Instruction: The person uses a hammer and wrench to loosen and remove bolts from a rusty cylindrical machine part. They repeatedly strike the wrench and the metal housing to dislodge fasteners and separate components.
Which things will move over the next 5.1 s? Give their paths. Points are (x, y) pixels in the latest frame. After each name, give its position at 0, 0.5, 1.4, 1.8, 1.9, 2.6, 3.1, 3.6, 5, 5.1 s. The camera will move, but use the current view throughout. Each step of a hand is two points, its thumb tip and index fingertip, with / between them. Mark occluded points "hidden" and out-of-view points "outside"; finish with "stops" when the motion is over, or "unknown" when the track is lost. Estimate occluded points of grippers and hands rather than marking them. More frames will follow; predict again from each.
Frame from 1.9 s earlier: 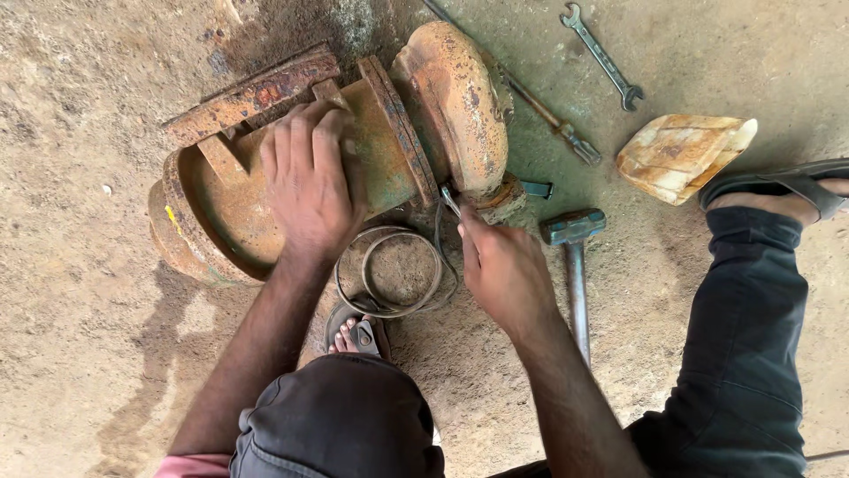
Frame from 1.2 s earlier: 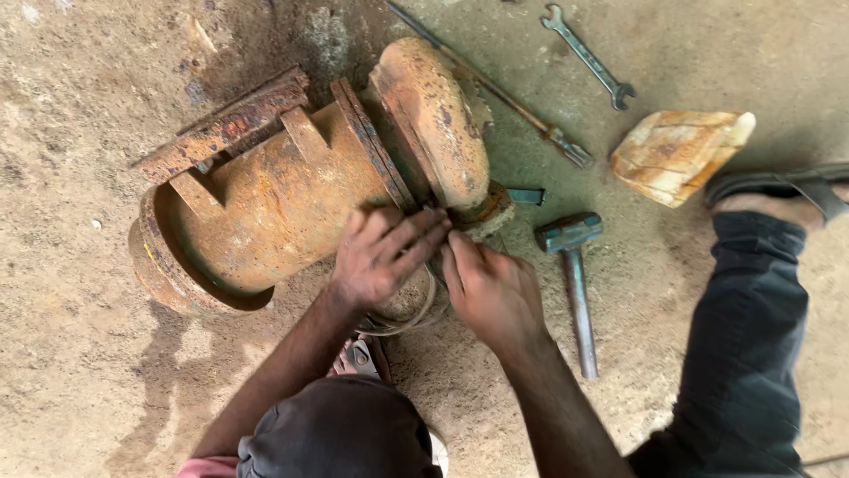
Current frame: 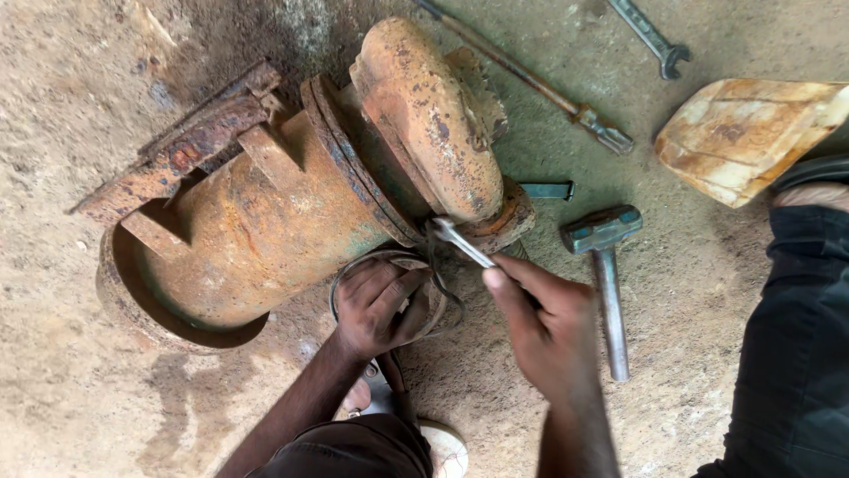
small silver open-end wrench: (471, 251) (452, 262) (476, 277) (481, 285) (479, 288) (475, 294) (483, 297) (481, 297) (467, 293) (473, 287)
blue-headed sledge hammer: (605, 263) (605, 263) (605, 263) (614, 259) (612, 261) (583, 431) (577, 446) (573, 452) (571, 422) (582, 423)
left hand: (420, 289)/(426, 271) (428, 294)/(430, 275) (445, 269)/(471, 250) (454, 285)/(469, 258) (455, 287)/(470, 258) (451, 289)/(471, 260) (465, 289)/(478, 259) (462, 290)/(476, 257) (457, 282)/(466, 257) (461, 277)/(474, 254)
right hand: (490, 277)/(486, 263) (471, 292)/(470, 269) (573, 269)/(576, 244) (598, 277)/(632, 272) (600, 274)/(628, 276) (528, 416)/(574, 387) (527, 421)/(549, 401) (510, 419)/(529, 396) (512, 406)/(527, 399) (523, 411)/(550, 393)

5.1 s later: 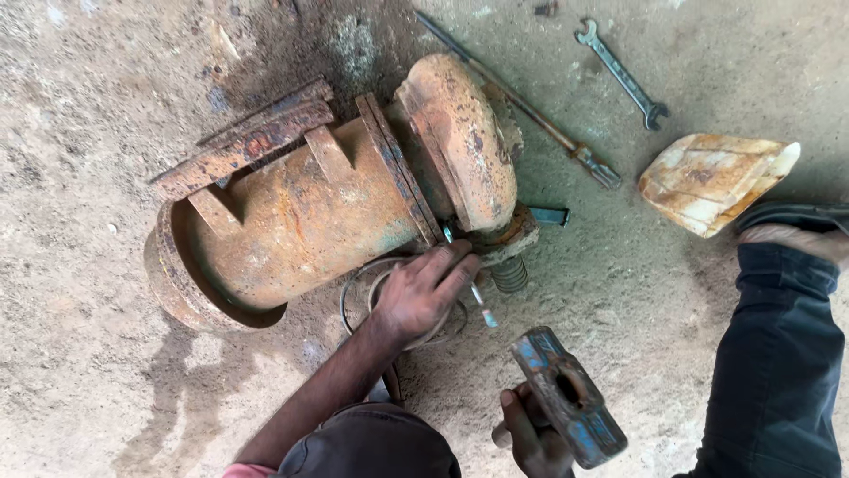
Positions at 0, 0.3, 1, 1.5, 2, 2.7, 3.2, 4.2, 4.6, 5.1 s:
small silver open-end wrench: (472, 284) (491, 280) (484, 281) (463, 276) (479, 272) (485, 280) (482, 279) (491, 294) (490, 280) (491, 279)
blue-headed sledge hammer: (557, 405) (577, 398) (583, 390) (576, 364) (576, 362) (575, 364) (582, 376) (597, 410) (597, 405) (618, 419)
left hand: (463, 277)/(475, 256) (456, 291)/(490, 255) (463, 278)/(488, 241) (480, 302)/(496, 276) (491, 291)/(514, 261) (488, 298)/(514, 273) (492, 300)/(513, 262) (509, 302)/(525, 282) (506, 301)/(523, 266) (493, 298)/(510, 263)
right hand: (508, 397)/(531, 382) (523, 388)/(555, 364) (530, 386)/(580, 353) (535, 376)/(547, 365) (537, 374)/(543, 371) (536, 375)/(545, 367) (545, 385)/(572, 353) (546, 421)/(579, 387) (548, 419)/(570, 396) (554, 415)/(567, 398)

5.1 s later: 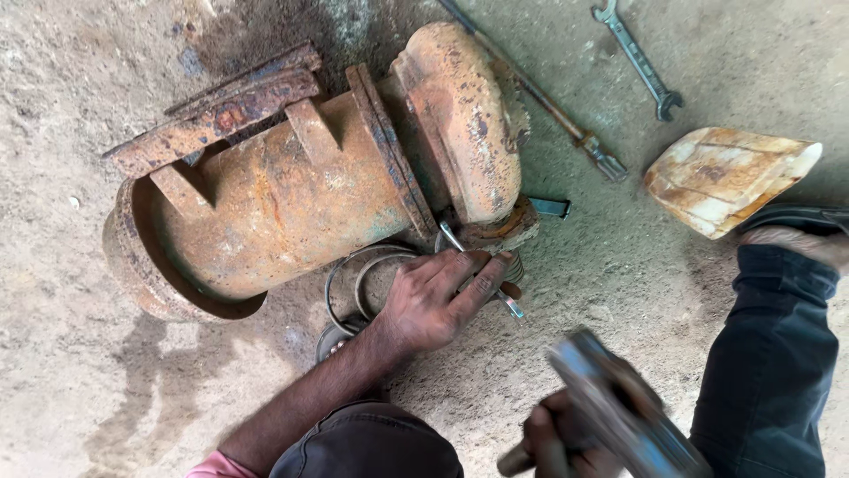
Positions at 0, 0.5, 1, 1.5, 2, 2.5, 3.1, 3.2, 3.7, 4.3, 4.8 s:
small silver open-end wrench: (483, 271) (488, 263) (501, 253) (501, 253) (498, 253) (494, 259) (487, 264) (485, 265) (481, 268) (477, 270) (467, 275)
blue-headed sledge hammer: (608, 420) (610, 414) (600, 356) (604, 351) (632, 371) (616, 384) (602, 381) (617, 400) (586, 390) (568, 398) (587, 389)
left hand: (484, 291)/(504, 254) (493, 275)/(511, 246) (499, 271)/(516, 238) (497, 267)/(518, 236) (495, 271)/(515, 238) (492, 276)/(511, 247) (487, 276)/(506, 254) (488, 274)/(502, 254) (487, 281)/(500, 256) (480, 294)/(499, 261) (479, 308)/(501, 285)
right hand: (541, 413)/(556, 396) (549, 415)/(565, 405) (553, 372)/(557, 361) (560, 369)/(564, 360) (570, 378)/(577, 368) (557, 382)/(570, 373) (543, 387)/(551, 385) (555, 394)/(567, 386) (532, 392)/(545, 385) (527, 388)/(561, 338) (542, 393)/(558, 384)

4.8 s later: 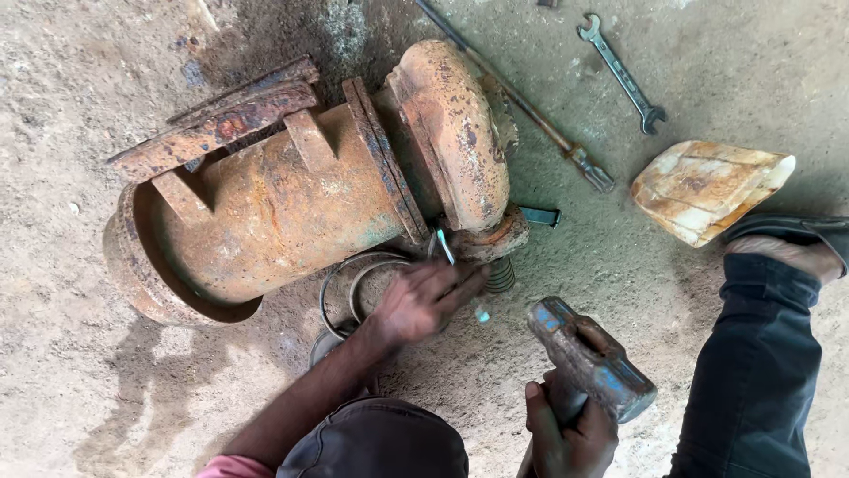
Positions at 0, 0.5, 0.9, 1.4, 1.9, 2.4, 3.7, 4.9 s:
small silver open-end wrench: (459, 275) (478, 336) (481, 326) (470, 349) stops
blue-headed sledge hammer: (574, 382) (576, 323) (564, 331) (564, 331) (564, 331) (564, 331) (569, 353) (545, 317)
flat steel chisel: (537, 216) (537, 216) (537, 216) (556, 242) (627, 332) outside outside outside
left hand: (469, 305)/(491, 281) (458, 376)/(481, 363) (471, 362)/(499, 347) (435, 321)/(464, 325) (451, 284)/(508, 276) outside/(599, 465) outside (562, 437)/(544, 409)
right hand: (532, 390)/(548, 382) (545, 334)/(576, 322) (551, 254)/(572, 224) (558, 251)/(574, 237) (681, 298)/(664, 288) outside (548, 380)/(565, 360) (518, 347)/(545, 335)

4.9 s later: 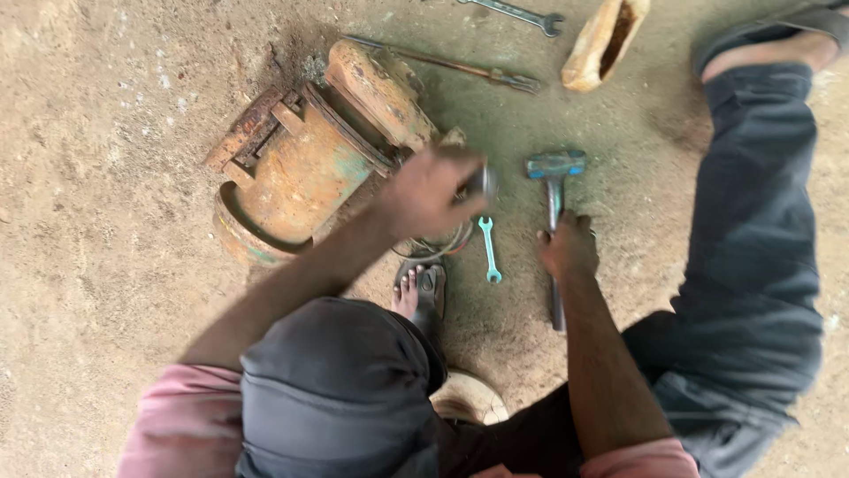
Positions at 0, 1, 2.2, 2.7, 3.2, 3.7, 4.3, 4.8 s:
blue-headed sledge hammer: (556, 202) (567, 209) (555, 243) (507, 252) (529, 247) (528, 249) (509, 254) (524, 248)
flat steel chisel: (474, 183) (439, 205) (444, 196) (440, 200) (451, 198) (451, 195) (451, 188) (450, 196)
left hand: (495, 198)/(480, 188) (444, 223)/(436, 202) (451, 175)/(438, 190) (445, 176)/(437, 182) (447, 186)/(443, 186) (445, 175)/(441, 184) stops
right hand: (538, 232)/(562, 217) (548, 234)/(576, 219) (511, 253)/(515, 258) (485, 276)/(491, 281) (496, 266)/(500, 268) (497, 268)/(498, 271) (474, 267)/(479, 277) (493, 270)/(495, 273)

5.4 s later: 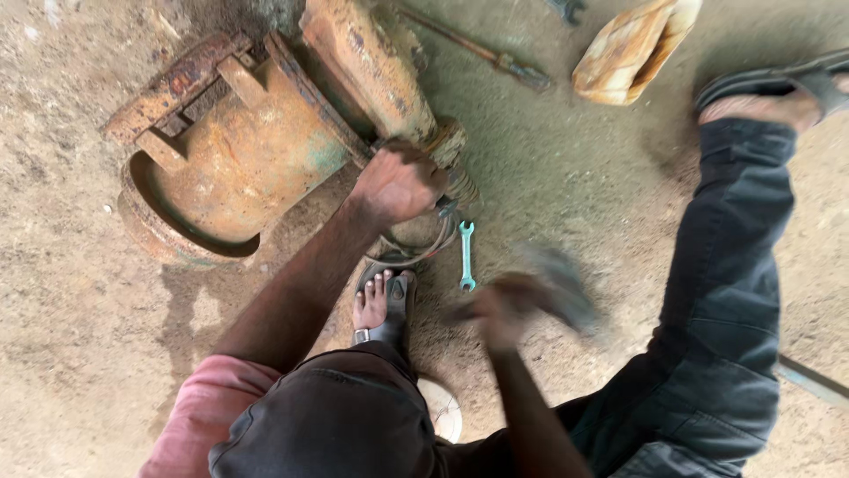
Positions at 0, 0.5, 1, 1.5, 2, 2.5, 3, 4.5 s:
blue-headed sledge hammer: (533, 295) (537, 259) (528, 256) (528, 254) (524, 253) (532, 251) (643, 206) (517, 248)
flat steel chisel: (439, 200) (447, 237) (367, 97) (361, 101) (375, 123) (388, 128) (406, 136) (394, 129)
left hand: (429, 179)/(423, 183) (455, 219)/(444, 213) (390, 95)/(389, 100) (383, 114)/(372, 105) (386, 127)/(384, 114) (395, 143)/(394, 127) (410, 156)/(412, 131) (400, 144)/(397, 121)
right hand: (482, 284)/(493, 289) (496, 279)/(497, 279) (493, 279)/(494, 276) (492, 278)/(494, 274) (489, 279)/(489, 275) (498, 281)/(496, 277) (548, 226)/(575, 220) (493, 280)/(504, 268)

